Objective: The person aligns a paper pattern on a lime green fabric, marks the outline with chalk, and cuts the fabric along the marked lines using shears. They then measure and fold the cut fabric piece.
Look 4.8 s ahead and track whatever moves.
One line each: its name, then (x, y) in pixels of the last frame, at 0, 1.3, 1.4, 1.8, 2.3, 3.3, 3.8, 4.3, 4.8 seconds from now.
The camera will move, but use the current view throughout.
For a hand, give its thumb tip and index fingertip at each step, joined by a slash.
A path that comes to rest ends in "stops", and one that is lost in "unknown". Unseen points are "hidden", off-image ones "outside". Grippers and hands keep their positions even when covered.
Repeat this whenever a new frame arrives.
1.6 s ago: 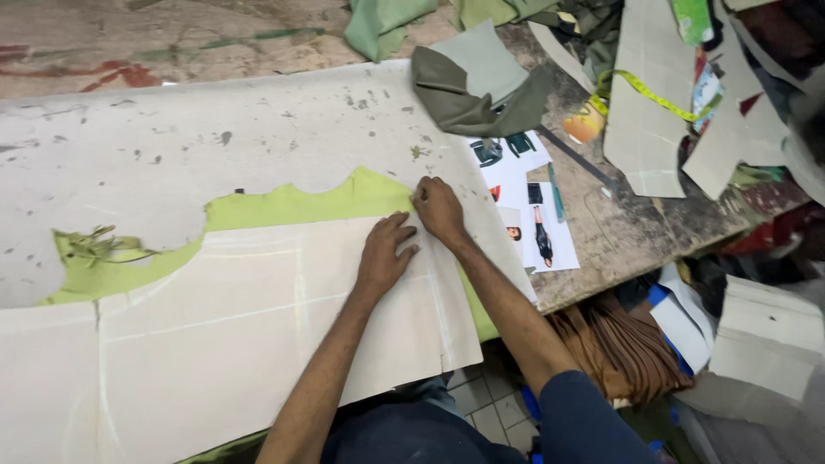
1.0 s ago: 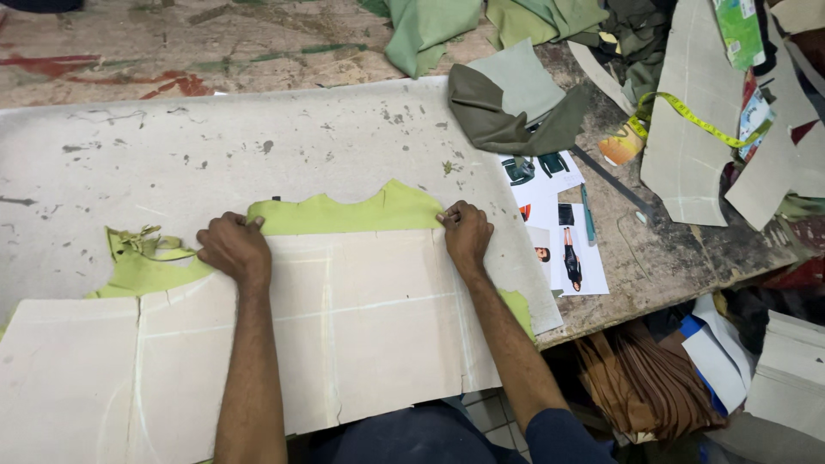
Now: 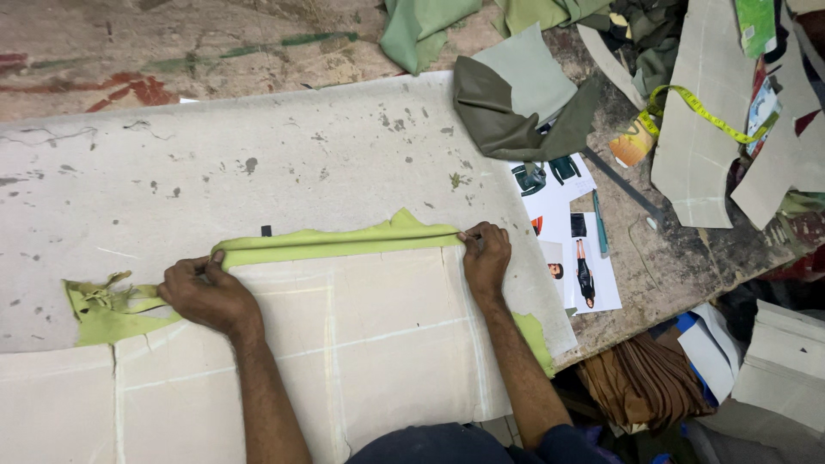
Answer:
beige cardboard pattern: (284, 361) (238, 366) (228, 371) (249, 353) (266, 351) (265, 342) stops
lime green fabric: (335, 242) (314, 243) stops
right hand: (464, 234)/(469, 237) (364, 357)/(376, 309) (363, 361)/(375, 312) (366, 360)/(374, 310) (363, 357)/(365, 310) (365, 354)/(368, 307) (367, 352)/(372, 304) (369, 355)/(377, 307) (376, 356)/(382, 307)

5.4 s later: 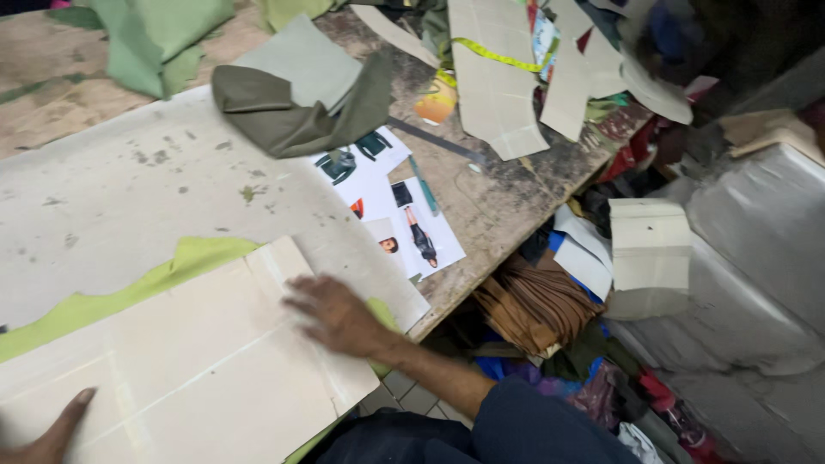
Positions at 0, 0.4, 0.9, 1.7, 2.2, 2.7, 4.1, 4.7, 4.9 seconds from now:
white chalk: (474, 168) hidden hidden outside hidden hidden outside outside outside
left hand: (109, 378)/(68, 360) (96, 392)/outside (97, 396)/outside (61, 403)/outside (64, 405)/outside (60, 408)/outside outside outside outside
right hand: (309, 325)/(294, 295) (467, 176)/(463, 162) (466, 166)/(477, 163) outside (30, 359)/(27, 360) (258, 261)/(254, 259) outside outside outside

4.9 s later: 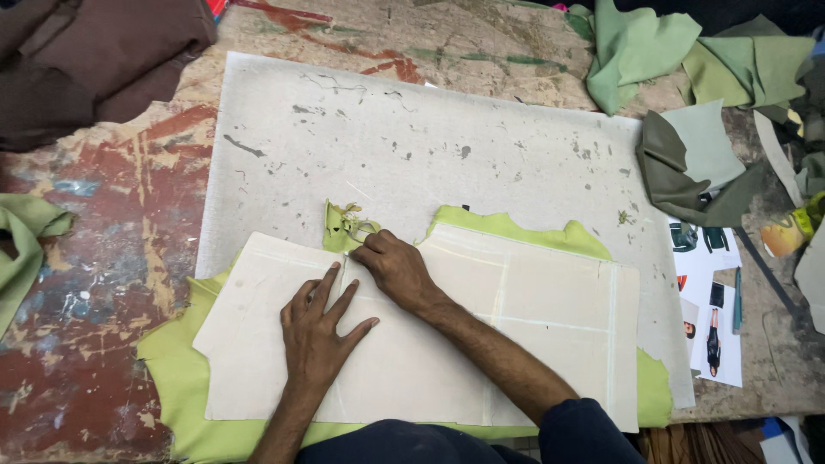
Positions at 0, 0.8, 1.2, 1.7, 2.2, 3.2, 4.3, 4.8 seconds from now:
beige cardboard pattern: (412, 335) (412, 335) (412, 335) (412, 335) (412, 335) (419, 317) (412, 311) (411, 311)
white chalk: (347, 255) (423, 236) (434, 223) (431, 224) (482, 255) (547, 319) (551, 320) (557, 321)
left hand: (373, 325)/(354, 283) (373, 317)/(353, 278) (373, 314)/(353, 277) (375, 315)/(355, 277) (374, 312)/(356, 274) (370, 316)/(351, 263) stops
right hand: (366, 261)/(357, 253) (439, 237)/(432, 232) (450, 218)/(441, 216) (448, 225)/(439, 220) (491, 262)/(494, 249) (545, 322)/(552, 304) (551, 324)/(561, 299) (553, 324)/(562, 297)

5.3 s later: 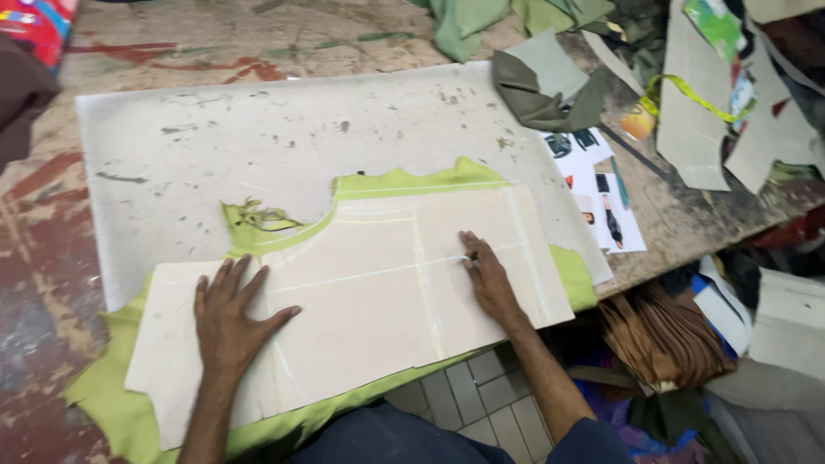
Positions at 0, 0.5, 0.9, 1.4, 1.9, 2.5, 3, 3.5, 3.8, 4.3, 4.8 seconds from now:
beige cardboard pattern: (348, 299) (344, 309) (344, 309) (336, 311) (363, 304) (403, 293) (409, 287) (400, 286) (404, 284) (408, 289) (403, 284)
white chalk: (467, 258) (359, 272) (274, 279) (268, 280) (269, 280) (272, 244) (263, 214) (253, 182) (349, 243) (394, 283) (306, 300)
left hand: (295, 314)/(260, 271) (277, 312)/(204, 252) (275, 314)/(208, 258) (189, 375)/(86, 383) (224, 387)/(203, 377) (327, 359)/(293, 335) (330, 350)/(297, 329) (328, 352)/(299, 329) (320, 348)/(292, 324) (250, 386)/(221, 365) (332, 349)/(303, 330)
right hand: (465, 262)/(463, 239) (372, 270)/(359, 262) (284, 279)/(272, 272) (278, 280)/(262, 272) (274, 283)/(259, 276) (288, 243)/(275, 240) (261, 295)/(238, 309) (262, 192)/(246, 195) (350, 241)/(345, 234) (400, 282)/(393, 273) (318, 299)/(303, 293)

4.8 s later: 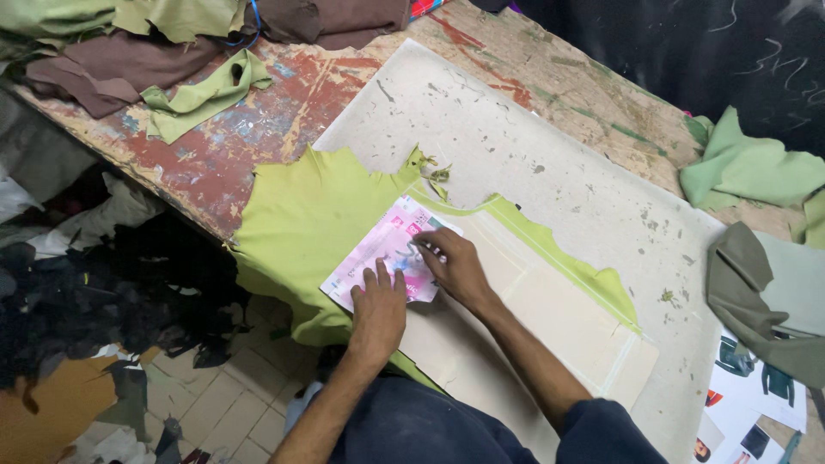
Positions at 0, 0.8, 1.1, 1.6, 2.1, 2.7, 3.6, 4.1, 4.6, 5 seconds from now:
beige cardboard pattern: (483, 316) (485, 323) (486, 322) (485, 323) (487, 319) (485, 327) (420, 289) (420, 289) (420, 289) (425, 294)
white chalk: (415, 245) hidden hidden (469, 242) (481, 273) (475, 276) (476, 284) (608, 442) (623, 458) (622, 459)
left hand: (394, 301)/(393, 269) (395, 302)/(391, 270) (394, 303)/(391, 269) (386, 294)/(387, 267) (354, 257)/(358, 239) (377, 287)/(380, 267) (442, 289)/(445, 254) (545, 370)/(564, 364) (593, 387)/(612, 384) (630, 397)/(605, 391)
right hand: (422, 252)/(418, 239) (379, 219)/(376, 211) (381, 219)/(379, 212) (471, 245)/(472, 237) (483, 277)/(482, 271) (480, 280)/(480, 273) (482, 292)/(484, 284) (602, 444)/(612, 439) (624, 463)/(631, 461) outside/(634, 458)

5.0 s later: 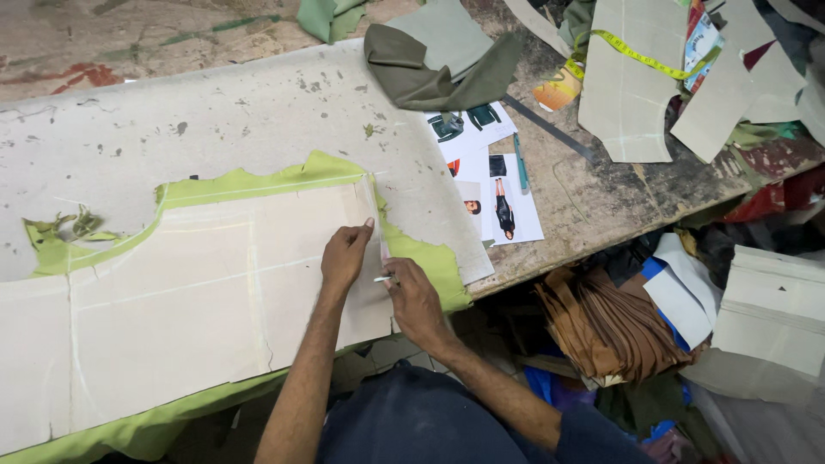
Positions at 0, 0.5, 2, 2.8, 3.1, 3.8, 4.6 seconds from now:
beige cardboard pattern: (206, 303) (207, 306) (222, 312) (241, 308) (245, 305) (245, 309) (252, 307)
white chalk: (382, 278) (403, 283) (391, 239) (379, 203) (374, 168) (411, 264) (416, 270)
left hand: (372, 224)/(365, 234) (382, 237)/(374, 238) (367, 227)/(377, 231) (365, 222)/(377, 226) (366, 222)/(378, 224) (369, 223)/(381, 225) (380, 233)/(388, 230)
right hand: (388, 282)/(387, 270) (405, 288)/(404, 277) (392, 248)/(398, 240) (380, 213)/(384, 205) (374, 179)/(376, 172) (409, 275)/(414, 268) (417, 282)/(422, 276)

